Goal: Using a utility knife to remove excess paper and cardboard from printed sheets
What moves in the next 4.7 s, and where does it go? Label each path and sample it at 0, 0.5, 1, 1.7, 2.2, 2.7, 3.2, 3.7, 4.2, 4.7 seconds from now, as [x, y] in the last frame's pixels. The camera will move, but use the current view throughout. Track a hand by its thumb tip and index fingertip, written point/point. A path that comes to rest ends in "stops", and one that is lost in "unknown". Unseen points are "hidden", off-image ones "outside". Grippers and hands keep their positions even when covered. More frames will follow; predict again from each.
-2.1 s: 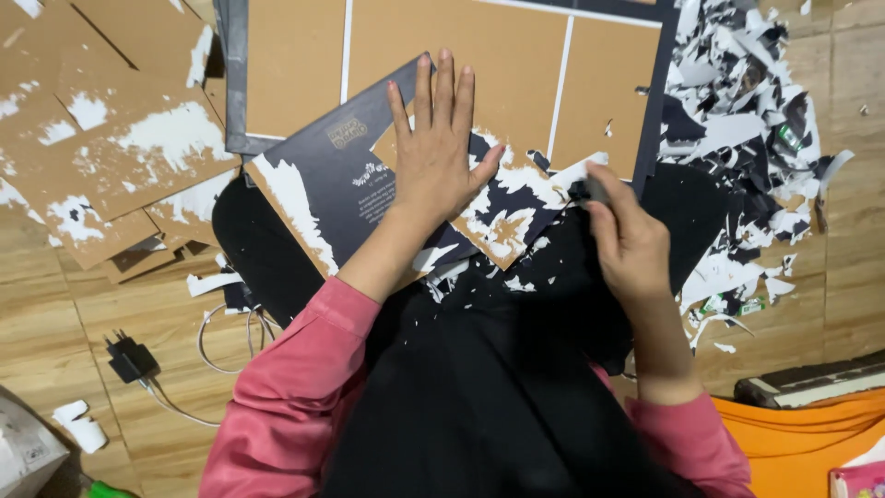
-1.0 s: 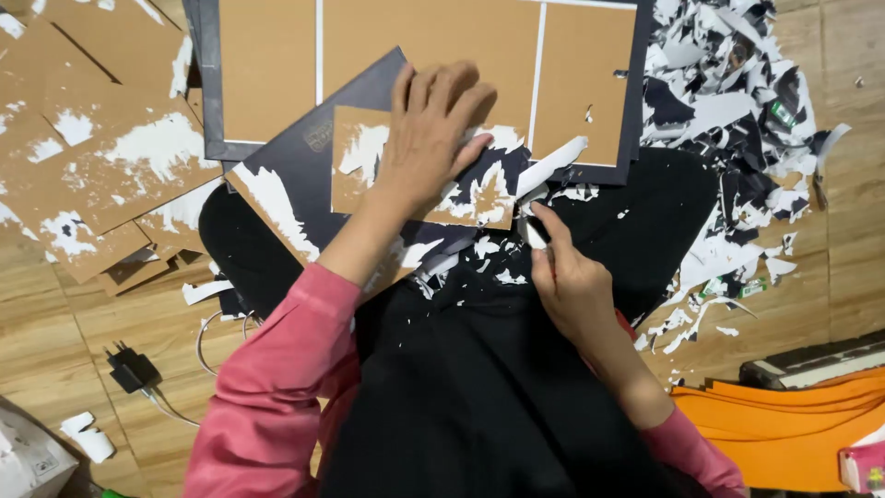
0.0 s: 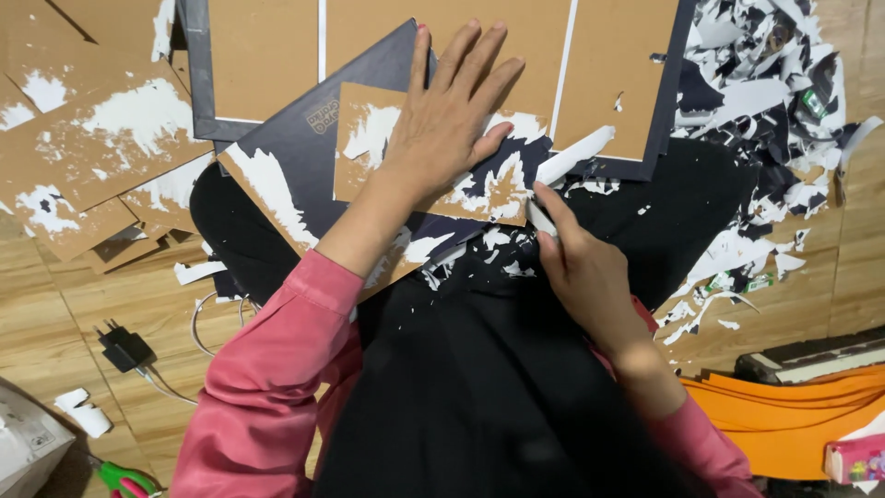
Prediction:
small brown cardboard piece with torn navy and white paper: [440, 156] [437, 158] [440, 158] [434, 161] [429, 170] [433, 164] [426, 161] [433, 162] [489, 197] [506, 206]
red utility knife: [581, 266] [584, 265] [588, 241] [579, 233] [585, 254] [602, 263] [592, 241] [558, 243] [610, 270] [618, 295]
left hand: [508, 124]/[517, 62] [506, 128]/[514, 68] [514, 138]/[523, 67] [484, 114]/[524, 72] [491, 131]/[493, 134] [511, 146]/[507, 140] [481, 130]/[461, 120] [509, 191]/[492, 141] [495, 116]/[475, 132] [495, 138]/[499, 119]
right hand: [545, 236]/[539, 187] [541, 225]/[528, 190] [572, 237]/[575, 186] [555, 223]/[552, 178] [507, 234]/[489, 198] [542, 239]/[527, 201] [540, 203]/[535, 178] [548, 238]/[554, 194] [601, 259]/[622, 209] [543, 259]/[544, 206]

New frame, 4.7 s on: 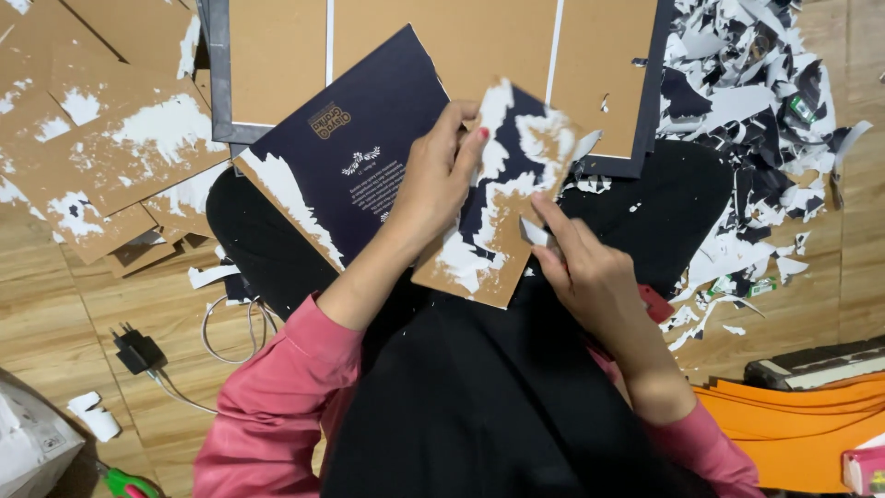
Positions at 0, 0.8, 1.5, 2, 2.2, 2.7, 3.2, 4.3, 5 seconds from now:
small brown cardboard piece with torn navy and white paper: [498, 196] [483, 175] [479, 174] [486, 176] [485, 175] [488, 174] [495, 171] [510, 158] [508, 154]
red utility knife: [606, 277] [605, 224] [610, 188] [580, 277] [565, 282] [582, 283] [585, 225] [596, 224] [631, 204]
left hand: [485, 132]/[489, 116] [484, 112]/[483, 84] [484, 111]/[484, 81] [484, 112]/[482, 84] [481, 111]/[482, 83] [483, 113]/[483, 82] [484, 111]/[490, 76] [476, 117]/[484, 59] [483, 98]/[479, 61]
right hand: [533, 245]/[533, 196] [519, 204]/[508, 159] [555, 153]/[543, 117] [493, 262]/[477, 221] [484, 250]/[460, 230] [489, 273]/[474, 234] [573, 200]/[566, 171] [571, 209]/[564, 174] [609, 184]/[610, 149]

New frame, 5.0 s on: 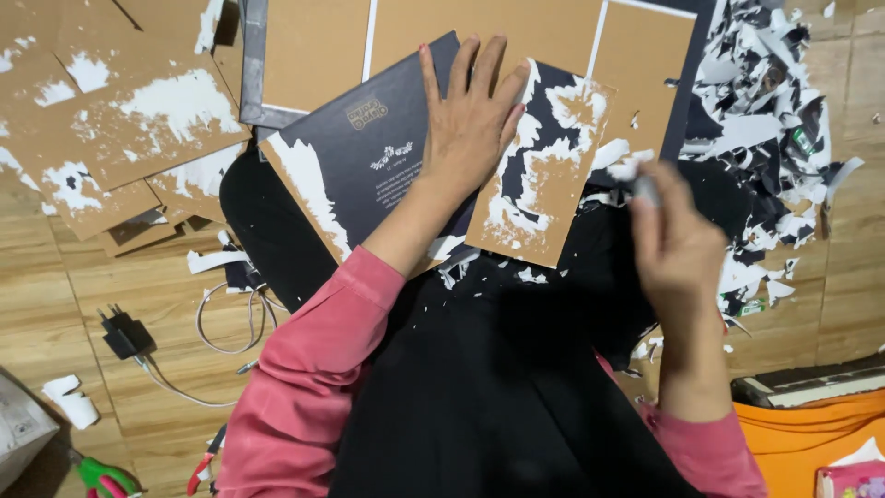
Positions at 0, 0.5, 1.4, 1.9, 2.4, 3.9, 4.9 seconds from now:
small brown cardboard piece with torn navy and white paper: [539, 163] [541, 167] [542, 154] [721, 115] [625, 230] [643, 267] [518, 168]
red utility knife: [664, 221] [620, 266] [588, 258] [769, 293] [847, 285] [799, 302] [605, 305]
navy printed cover board with torn edges: [389, 160] [389, 160] [389, 160] [389, 160] [389, 180] hidden [392, 94]
left hand: [520, 105]/[523, 68] [521, 109]/[523, 70] [469, 219]/[464, 173] [439, 127]/[411, 62] [395, 82]/[363, 96] unknown
right hand: [644, 201]/[646, 167] [575, 203]/[569, 191] [561, 241]/[571, 227] [734, 218]/[742, 209] [772, 247]/[718, 221] [779, 281]/[752, 265] [547, 265]/[541, 225]

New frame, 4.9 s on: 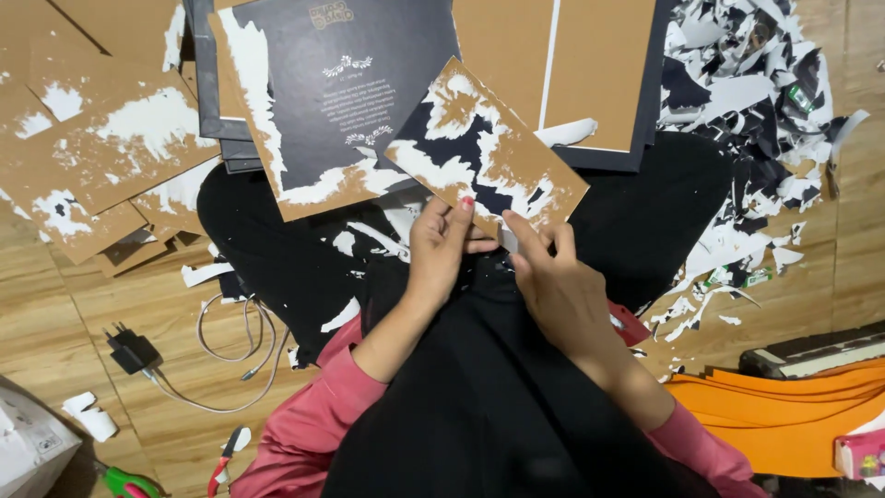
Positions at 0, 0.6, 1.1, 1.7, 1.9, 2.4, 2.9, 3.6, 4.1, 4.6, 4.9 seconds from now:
small brown cardboard piece with torn navy and white paper: [485, 158] [483, 156] [487, 172] [485, 180] [486, 178] [496, 187] [497, 187] [494, 173] [493, 182] stops
red utility knife: [581, 292] [563, 282] [630, 266] [599, 282] [592, 279] [608, 279] [614, 219] [576, 266] [594, 279] [679, 201] [603, 279]
left hand: [466, 204]/[474, 200] [470, 213]/[480, 211] [466, 218]/[475, 214] [466, 222]/[479, 226] [470, 219]/[483, 227] [476, 221]/[489, 231] [477, 223]/[488, 235] [468, 222]/[484, 241] [472, 222]/[485, 246] [474, 227]/[484, 251] [465, 224]/[482, 244]
right hand: [519, 256]/[511, 215] [520, 243]/[504, 209] [572, 234]/[565, 195] [514, 264]/[495, 226] [514, 259]/[492, 232] [525, 268]/[505, 224] [598, 198]/[584, 169] [545, 239]/[527, 217] [523, 263]/[512, 219] [668, 184]/[663, 146] [533, 257]/[525, 213]

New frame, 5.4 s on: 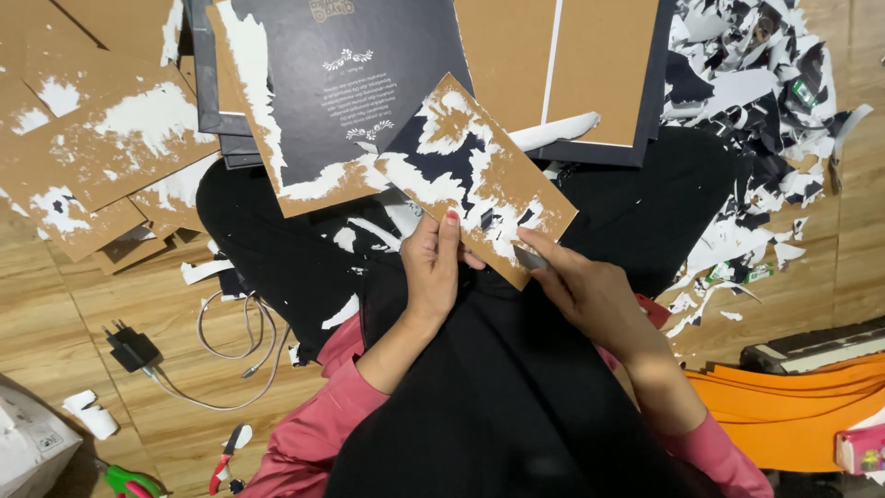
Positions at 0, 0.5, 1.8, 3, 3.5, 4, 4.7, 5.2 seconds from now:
small brown cardboard piece with torn navy and white paper: [477, 180] [479, 188] [480, 201] [490, 210] [501, 215] [503, 221] [455, 168] [465, 178]
red utility knife: [597, 288] [602, 262] [606, 298] [592, 284] [602, 293] [600, 282] [571, 299] [561, 285]
left hand: [446, 220]/[464, 235] [452, 219]/[466, 234] [451, 214]/[460, 233] [454, 207]/[463, 220] [463, 211]/[463, 225] [466, 214]/[467, 230] [435, 208]/[446, 226] [446, 220]/[455, 232]
right hand: [532, 272]/[519, 227] [577, 242]/[562, 208] [520, 284]/[520, 265] [519, 286]/[495, 263] [521, 295]/[509, 270] [528, 281]/[508, 250] [516, 278]/[508, 229] [528, 264]/[514, 231]

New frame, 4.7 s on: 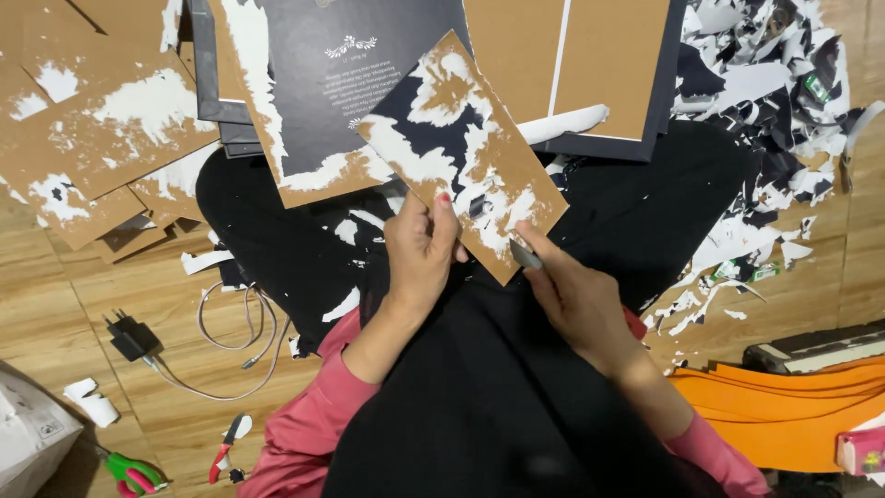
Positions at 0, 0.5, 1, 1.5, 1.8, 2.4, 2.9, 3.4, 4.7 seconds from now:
small brown cardboard piece with torn navy and white paper: [462, 158] [472, 168] [471, 162] [489, 179] [495, 163] [596, 112] [522, 187] [514, 212] [518, 213]
red utility knife: [578, 293] [569, 279] [604, 246] [618, 227] [604, 238] [614, 269] [596, 254] [616, 274] [568, 256]
left hand: [441, 198]/[451, 217] [452, 211]/[461, 223] [447, 211]/[457, 219] [450, 209]/[461, 222] [489, 194]/[431, 116] [572, 327]/[590, 302] [494, 204]/[492, 169] [493, 224]/[496, 190] [502, 241]/[501, 218]
right hand: [522, 271]/[515, 221] [534, 257]/[521, 223] [591, 247]/[595, 202] [605, 220]/[603, 180] [563, 231]/[563, 214] [613, 205]/[607, 193] [571, 238]/[586, 201] [537, 248]/[528, 204] [556, 228]/[541, 194]

